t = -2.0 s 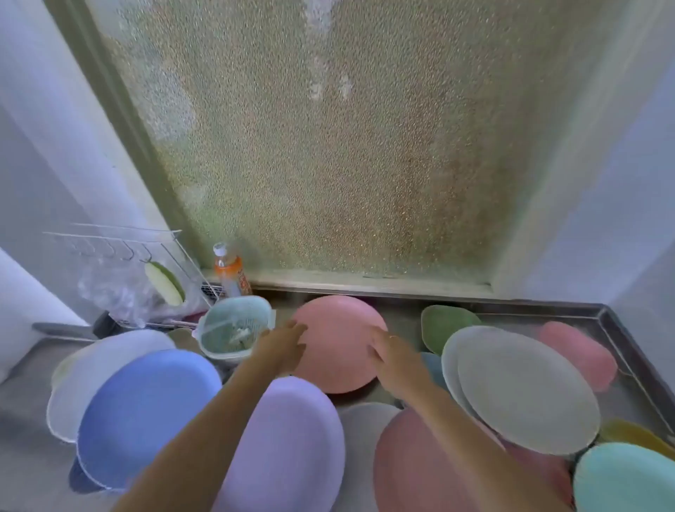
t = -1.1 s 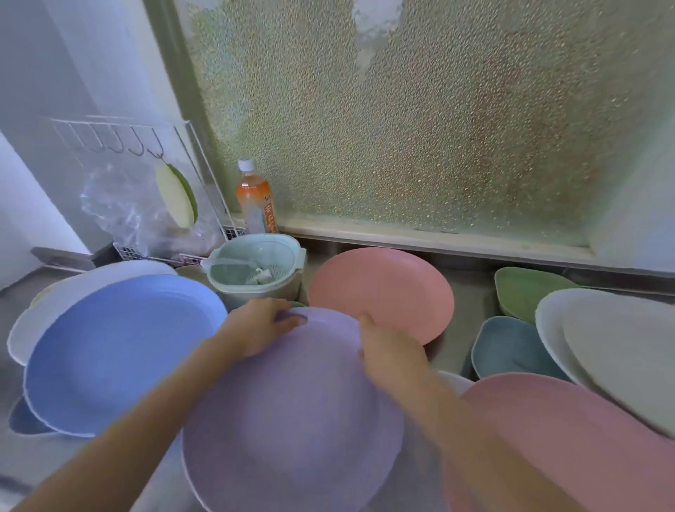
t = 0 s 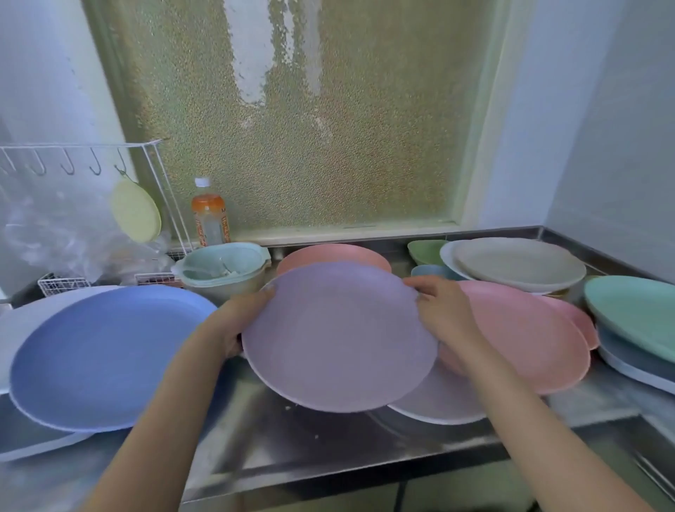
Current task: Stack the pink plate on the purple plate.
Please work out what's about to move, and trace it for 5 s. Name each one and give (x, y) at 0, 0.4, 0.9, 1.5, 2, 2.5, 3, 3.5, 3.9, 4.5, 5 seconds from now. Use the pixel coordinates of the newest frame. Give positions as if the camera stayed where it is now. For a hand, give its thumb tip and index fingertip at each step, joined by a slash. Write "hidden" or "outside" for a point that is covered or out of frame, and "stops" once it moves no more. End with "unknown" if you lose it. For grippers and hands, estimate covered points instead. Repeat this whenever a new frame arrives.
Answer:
purple plate: (337, 336) (368, 332) (336, 307) (338, 329) (304, 318) (275, 303) (306, 320) (310, 362) (313, 369) (320, 379) (322, 377)
large salmon-pink plate: (333, 255) (333, 255) (333, 255) (333, 255) (333, 255) (350, 260) (346, 241) (316, 302) (321, 313) (326, 322) (325, 320)
pink plate: (517, 336) (517, 336) (499, 328) (494, 317) (494, 324) stops
left hand: (279, 284)/(289, 299) (302, 298)/(317, 304) (267, 295)/(283, 286) (274, 304)/(282, 313) (238, 319)/(246, 314) (214, 318)/(203, 309) (235, 328)/(250, 322) (250, 313)/(265, 303) (251, 312)/(259, 294) (256, 314)/(261, 295) (250, 304)/(258, 291)
right hand: (415, 299)/(400, 281) (442, 310)/(428, 292) (440, 383)/(426, 370) (454, 342)/(430, 315) (405, 289)/(383, 287) (371, 300)/(362, 310) (387, 250)/(380, 247) (368, 348)/(349, 349) (359, 357)/(350, 362) (381, 307)/(390, 283) (403, 314)/(381, 285)

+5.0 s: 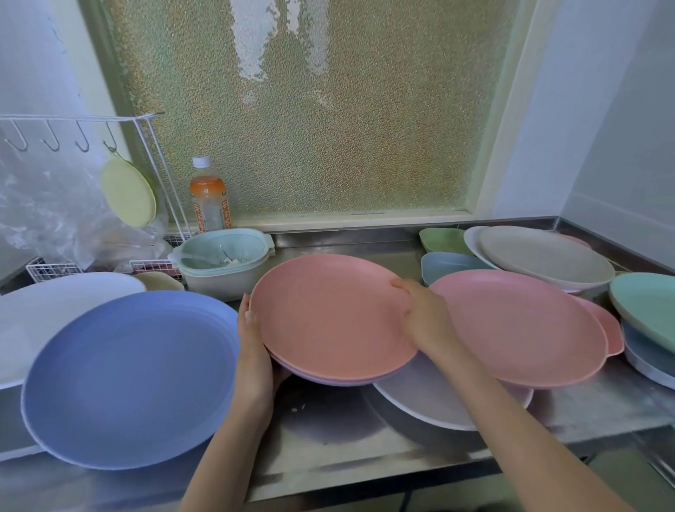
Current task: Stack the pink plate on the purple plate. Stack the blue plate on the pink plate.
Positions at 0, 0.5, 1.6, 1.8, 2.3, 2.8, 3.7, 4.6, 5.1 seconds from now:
purple plate: (332, 382) (333, 381) (311, 377) (314, 383) (323, 379) (377, 435) (405, 484) outside outside
large salmon-pink plate: (333, 316) (333, 316) (316, 306) (317, 309) (326, 310) (379, 346) (403, 462) (482, 461) (482, 461)
pink plate: (519, 327) (515, 319) (463, 308) (443, 286) (409, 254) (416, 237) (410, 378) (404, 410) (396, 451)
blue plate: (131, 379) (131, 379) (131, 379) (131, 379) (131, 379) (131, 379) (131, 379) (131, 379) (110, 423)
white plate: (438, 396) (438, 396) (398, 374) (419, 346) (404, 328) (386, 306) stops
left hand: (253, 299)/(261, 283) (261, 304)/(264, 283) (231, 311)/(230, 295) (229, 317)/(229, 294) (244, 311)/(250, 288) (285, 306)/(300, 290) (311, 325)/(334, 309) (313, 360)/(317, 333) unknown
right hand: (417, 311)/(393, 278) (415, 314)/(394, 288) (410, 364)/(408, 349) (395, 339)/(396, 343) (410, 302)/(417, 285) (438, 272)/(428, 266) (433, 444)/(420, 435) (282, 392)/(275, 387) (166, 447)/(173, 453)

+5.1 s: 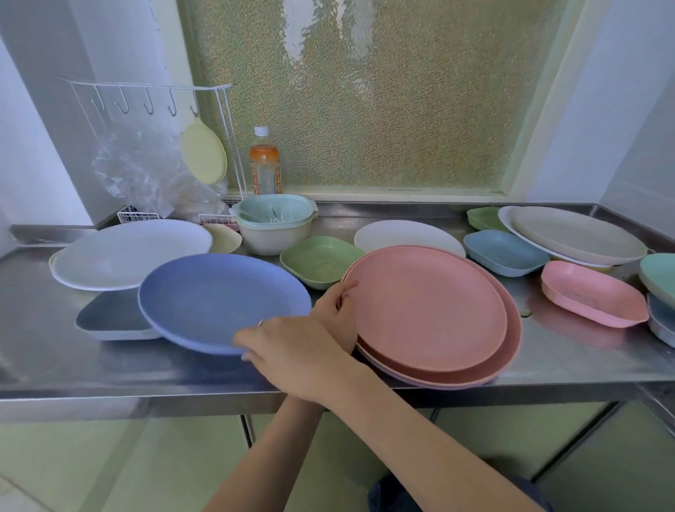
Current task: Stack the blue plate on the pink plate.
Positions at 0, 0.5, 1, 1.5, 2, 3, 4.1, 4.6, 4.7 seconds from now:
pink plate: (435, 321) (432, 339) stops
blue plate: (225, 301) (356, 242) (439, 316) (429, 303) (435, 288) (441, 290) (432, 290) (435, 327) (435, 327)
green plate: (660, 277) (660, 277) (660, 277) (660, 277) (660, 277) (660, 277) (660, 277) outside outside
right hand: (250, 338)/(255, 343) (408, 284)/(381, 270) (459, 372)/(442, 368) (478, 334)/(452, 316) (490, 291)/(488, 267) (504, 303)/(500, 274) (479, 284)/(474, 258) (362, 279)/(349, 262) (361, 278)/(348, 262)

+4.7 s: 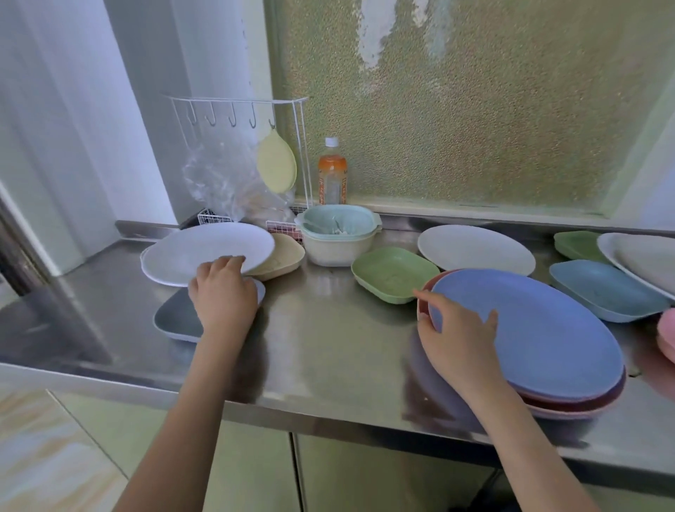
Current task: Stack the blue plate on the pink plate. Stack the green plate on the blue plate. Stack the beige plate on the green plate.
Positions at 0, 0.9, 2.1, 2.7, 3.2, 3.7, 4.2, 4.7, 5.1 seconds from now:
green plate: outside outside (542, 314) (527, 321) (526, 317) (531, 317) (520, 372) stops
beige plate: (649, 261) (649, 261) (649, 261) (649, 261) (649, 261) outside (643, 248) (535, 305) (538, 312)
left hand: (241, 283)/(239, 263) outside (458, 266)/(459, 266) (432, 281)/(447, 261) (430, 280)/(443, 262) (440, 281)/(460, 270) (437, 283)/(450, 269) (435, 255)/(456, 264) (438, 279)/(446, 261)
right hand: (425, 306)/(413, 287) outside (537, 381)/(511, 365) (607, 346)/(600, 306) (605, 340)/(595, 302) outside (648, 286)/(642, 277) (565, 371)/(556, 369) (586, 338)/(567, 320)

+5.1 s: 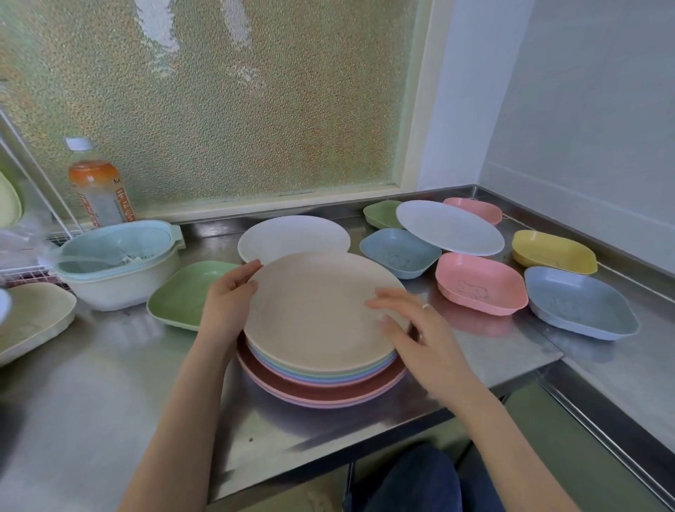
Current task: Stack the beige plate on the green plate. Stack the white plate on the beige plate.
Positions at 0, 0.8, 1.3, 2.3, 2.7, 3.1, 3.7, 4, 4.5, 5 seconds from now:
beige plate: (325, 310) (328, 310) (330, 373) stops
white plate: (450, 227) (450, 227) (448, 226) (321, 300) (321, 305) (323, 308) (328, 307) stops
left hand: (253, 288)/(260, 265) (257, 284)/(261, 264) (256, 286)/(262, 264) (233, 262)/(263, 265) (249, 278)/(257, 261) (249, 283)/(255, 264) (247, 283)/(257, 265) (240, 284)/(256, 270) (240, 285)/(257, 271) (249, 279)/(259, 269)
right hand: (379, 313)/(362, 301) (429, 256)/(433, 237) (453, 257)/(439, 252) (393, 333)/(371, 326) (381, 349)/(364, 324) (382, 341)/(366, 334) (384, 266)/(376, 248) (353, 227)/(347, 231) (338, 248)/(327, 244) (324, 231)/(322, 225)

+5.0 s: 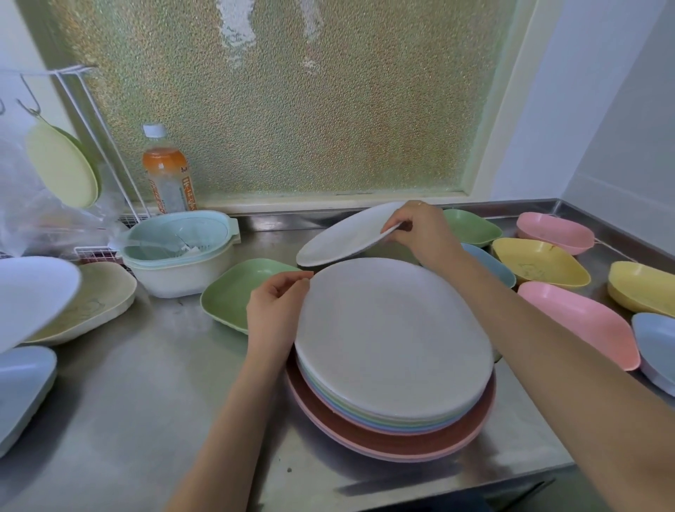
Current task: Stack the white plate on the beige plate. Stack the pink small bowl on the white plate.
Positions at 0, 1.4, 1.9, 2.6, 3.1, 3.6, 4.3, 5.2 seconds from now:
white plate: (353, 233) (391, 330) (395, 326) (376, 325) stops
white plate: (32, 298) (32, 298) (32, 298) (32, 298) outside (56, 318) (421, 319) (387, 323)
left hand: (302, 286)/(314, 277) (301, 298)/(311, 273) (298, 297)/(302, 277) outside outside outside (351, 332)/(323, 281) (304, 316)/(309, 265)
right hand: (385, 240)/(383, 234) (472, 321)/(463, 288) (481, 338)/(459, 301) (52, 368)/outside (25, 341)/(4, 339) (158, 349)/(122, 334) (488, 383)/(459, 357) (507, 295)/(501, 277)

